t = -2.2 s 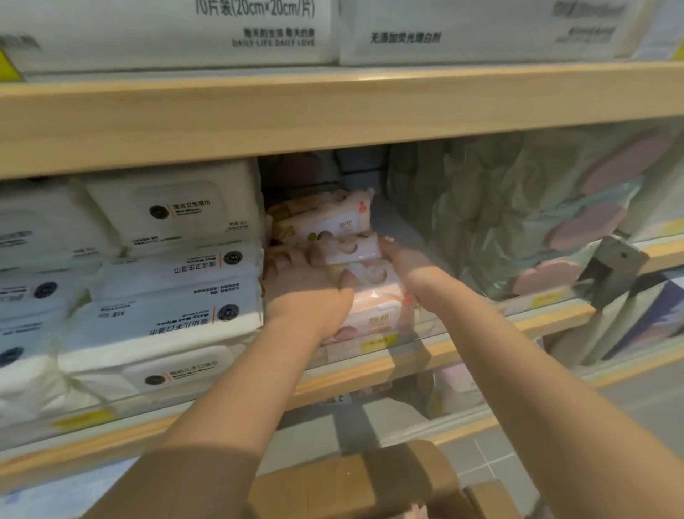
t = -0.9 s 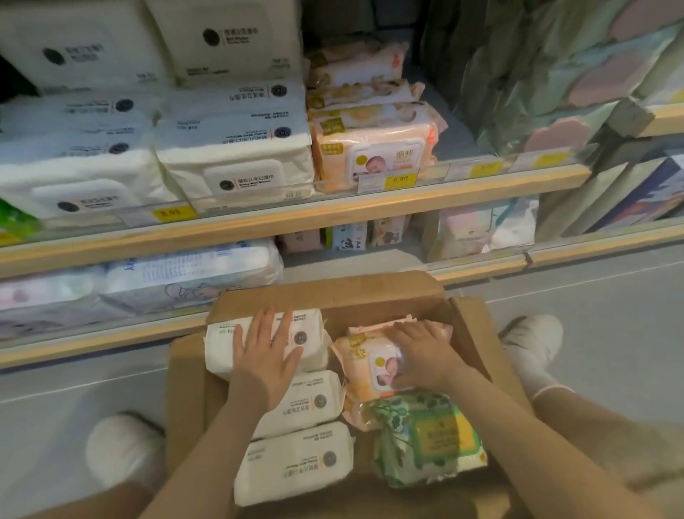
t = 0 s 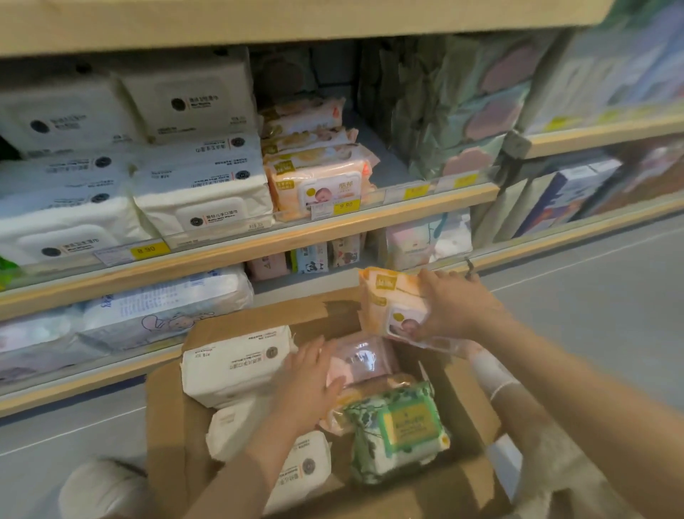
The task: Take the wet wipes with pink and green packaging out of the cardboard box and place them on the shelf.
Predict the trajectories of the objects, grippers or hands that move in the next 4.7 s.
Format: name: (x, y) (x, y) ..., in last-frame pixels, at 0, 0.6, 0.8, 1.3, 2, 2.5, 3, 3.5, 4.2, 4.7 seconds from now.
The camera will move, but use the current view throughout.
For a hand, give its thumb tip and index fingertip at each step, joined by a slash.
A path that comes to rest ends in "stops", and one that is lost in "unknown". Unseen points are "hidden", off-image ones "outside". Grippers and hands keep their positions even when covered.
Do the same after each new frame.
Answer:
peach baby wipes pack: (406, 308) (466, 354) (463, 354) (459, 335) (327, 124) (294, 114) (302, 118) stops
green leaf-print wipes pack: (399, 431) (400, 433) (400, 434) (375, 392) (225, 242) (206, 237) (233, 243) (337, 249) (418, 197) (400, 152)
left hand: (342, 371)/(334, 334) (420, 446)/(399, 384) (423, 447)/(398, 389) (388, 417)/(379, 339) (232, 270)/(216, 185) (215, 266)/(200, 185) (241, 272)/(228, 189) (333, 259)/(293, 177) (391, 166)/(386, 149) (350, 181)/(351, 153)
right hand: (405, 333)/(417, 285) (456, 369)/(469, 334) (452, 369)/(466, 329) (450, 346)/(461, 291) (317, 144)/(311, 81) (283, 134)/(274, 69) (273, 192)/(277, 136) (370, 270)/(369, 201) (432, 224)/(416, 148) (409, 164)/(397, 102)

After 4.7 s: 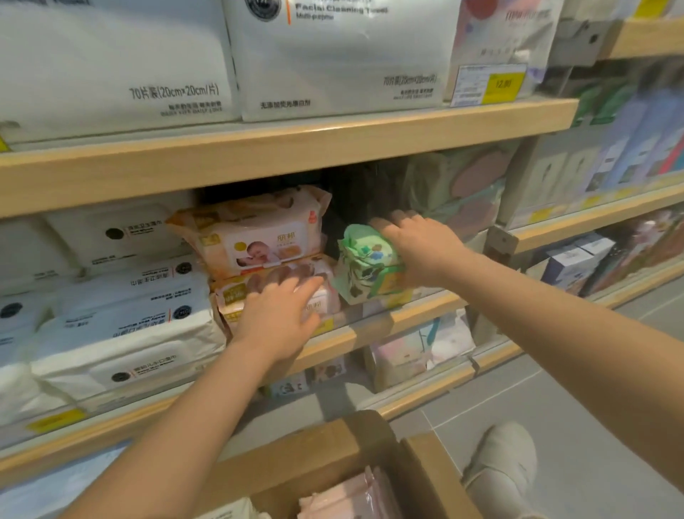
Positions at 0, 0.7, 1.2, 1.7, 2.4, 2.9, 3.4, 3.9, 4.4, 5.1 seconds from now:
green leaf-print wipes pack: (376, 262) (360, 268) (372, 267) (370, 269) (377, 273) stops
left hand: (319, 303)/(320, 269) (337, 314)/(333, 265) (333, 324)/(318, 267) (332, 331)/(316, 270) outside outside outside outside outside outside
right hand: (388, 276)/(366, 212) (376, 284)/(346, 234) (347, 285)/(337, 243) (333, 284)/(340, 234) outside outside outside outside outside outside

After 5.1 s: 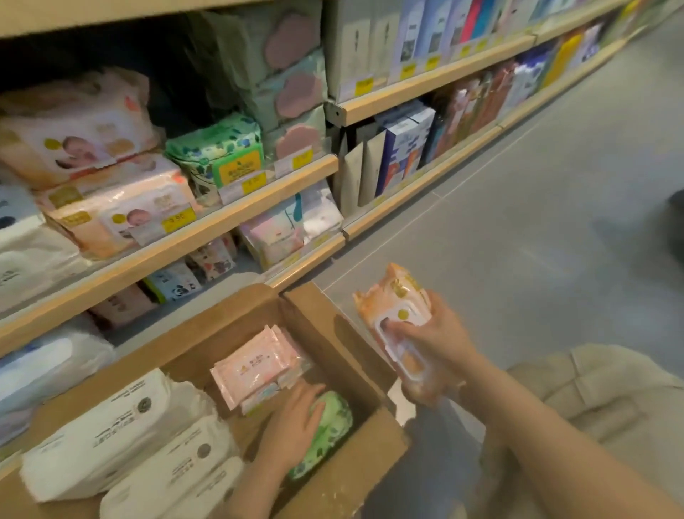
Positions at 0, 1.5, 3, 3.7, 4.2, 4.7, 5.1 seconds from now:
peach baby wipes pack: (406, 334) (115, 176) (52, 142) (52, 142) (52, 142) (65, 126) (69, 138)
green leaf-print wipes pack: (321, 430) outside (131, 312) (184, 322) (210, 317) (210, 156) (197, 122)
left hand: (325, 399)/(325, 382) outside (52, 321)/outside (167, 294)/(138, 282) (187, 299)/(174, 278) (96, 134)/(63, 89) (120, 161)/(84, 151)
right hand: (384, 322)/(408, 295) (118, 223)/(87, 140) (127, 344)/(158, 285) (193, 364)/(157, 265) (211, 354)/(169, 263) (230, 187)/(178, 100) (215, 130)/(151, 61)

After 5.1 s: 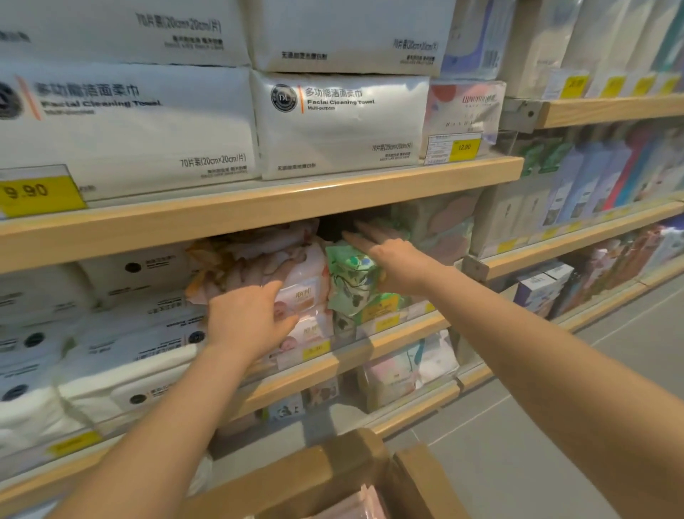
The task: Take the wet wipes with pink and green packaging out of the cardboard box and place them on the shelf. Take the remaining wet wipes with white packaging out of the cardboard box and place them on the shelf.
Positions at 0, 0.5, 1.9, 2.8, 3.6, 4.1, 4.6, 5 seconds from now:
left hand: (303, 306)/(280, 293) (303, 309)/(280, 282) outside outside outside outside outside outside
right hand: (378, 283)/(345, 229) (344, 280)/(351, 227) outside outside outside outside/(317, 459) outside outside

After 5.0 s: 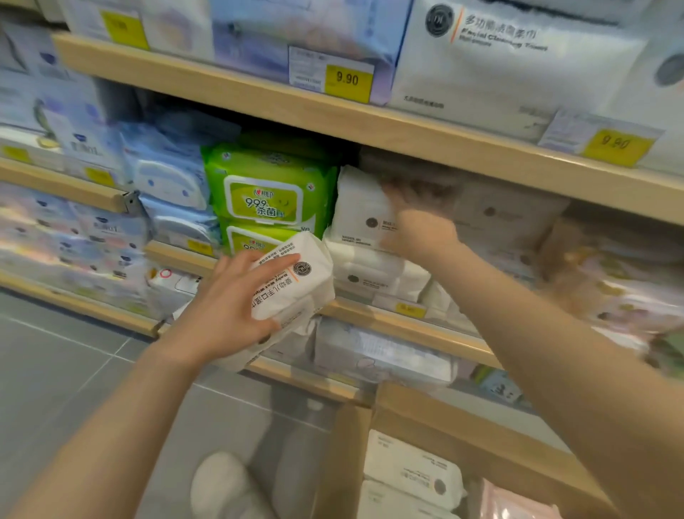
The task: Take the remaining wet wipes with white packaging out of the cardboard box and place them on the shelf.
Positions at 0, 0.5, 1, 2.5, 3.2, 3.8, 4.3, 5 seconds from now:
white wet wipes pack: (385, 214) (389, 196) (386, 200) stops
white wet wipes pack: (273, 294) (266, 296) (345, 336) (483, 241) (508, 228) stops
white wet wipes pack: (401, 505) (401, 505) (401, 505) (401, 505) (401, 505) (401, 505) (401, 505) outside
left hand: (276, 323)/(292, 253) (276, 325)/(293, 259) (350, 367)/(368, 258) (382, 300)/(408, 248) (387, 303)/(413, 248) (420, 316)/(426, 268) (378, 490)/(375, 440) (365, 507)/(375, 450)
right hand: (383, 237)/(383, 179) (382, 223)/(382, 172) (379, 349)/(365, 255) (463, 273)/(456, 221) (492, 255)/(485, 207) (479, 313)/(486, 268) outside/(455, 485) outside/(400, 516)

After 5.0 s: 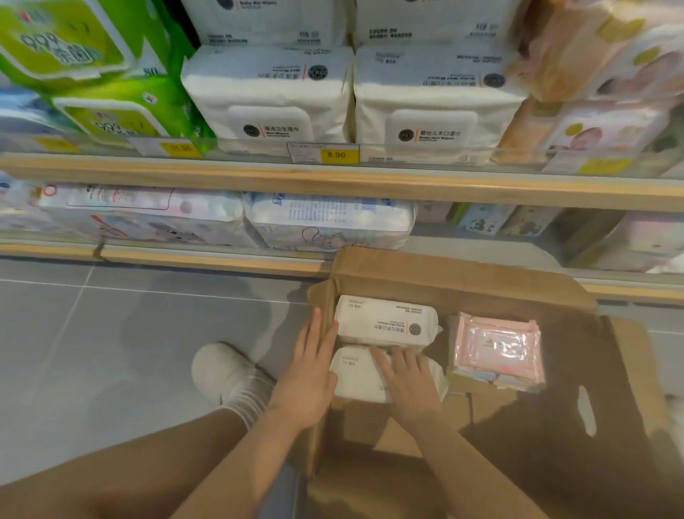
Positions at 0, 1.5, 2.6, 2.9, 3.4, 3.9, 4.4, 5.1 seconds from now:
white wet wipes pack: (385, 376) (565, 376) (430, 187) outside (197, 7) (214, 3) stops
white wet wipes pack: (386, 322) (396, 335) (116, 233) (93, 223) (128, 211) (314, 237) (476, 212) (469, 260)
left hand: (332, 364)/(334, 315) (401, 352)/(413, 307) (158, 266)/(128, 144) (130, 254)/(87, 134) (164, 244)/(140, 132) (334, 274)/(351, 163) (452, 153)/(403, 92) (418, 136)/(381, 73)
right hand: (393, 423)/(379, 358) (545, 398)/(591, 346) (431, 237)/(436, 97) (274, 51)/outside (246, 38)/outside (365, 280)/(368, 171) (555, 257)/(537, 160) (450, 290)/(475, 151)

